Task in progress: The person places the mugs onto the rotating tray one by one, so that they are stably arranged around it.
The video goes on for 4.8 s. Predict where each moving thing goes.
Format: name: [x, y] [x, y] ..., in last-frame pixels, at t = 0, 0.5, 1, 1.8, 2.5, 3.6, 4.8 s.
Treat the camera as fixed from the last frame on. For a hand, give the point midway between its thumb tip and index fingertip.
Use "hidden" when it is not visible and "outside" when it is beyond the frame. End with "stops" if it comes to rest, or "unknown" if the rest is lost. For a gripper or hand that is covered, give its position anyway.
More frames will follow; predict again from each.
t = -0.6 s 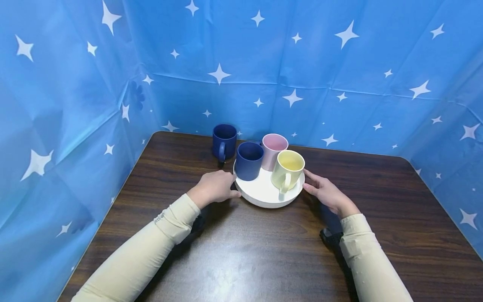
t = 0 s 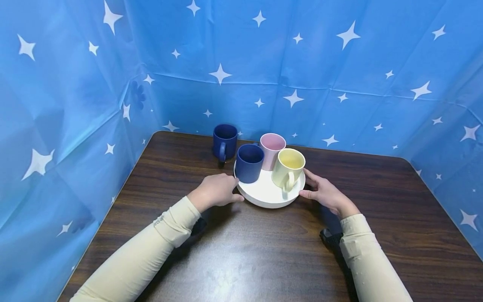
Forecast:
navy blue mug: [225, 142] [225, 142] [225, 142] [226, 141] [221, 144] [215, 144] [232, 160]
left hand: [234, 192] [227, 171] [218, 157] [220, 154] [213, 156] [203, 158] [212, 172]

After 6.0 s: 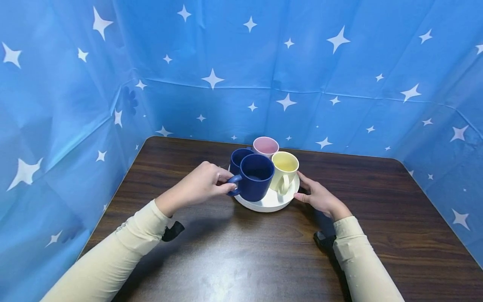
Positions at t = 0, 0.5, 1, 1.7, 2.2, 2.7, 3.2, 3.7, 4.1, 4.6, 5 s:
navy blue mug: [256, 177] [263, 182] [265, 182] [265, 183] stops
left hand: [230, 186] [237, 188] [239, 187] [241, 188] [242, 188] [243, 188] [244, 189] [242, 186] [243, 184] [234, 169] [235, 167]

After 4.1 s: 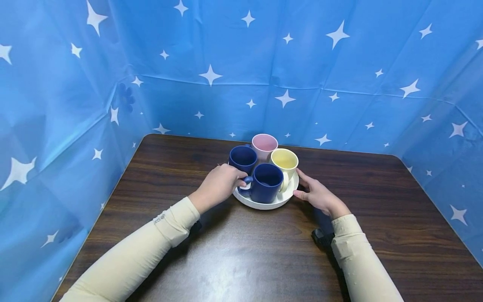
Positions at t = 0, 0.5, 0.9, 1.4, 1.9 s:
left hand: [242, 181] [232, 166] [234, 165] [237, 165] [238, 167]

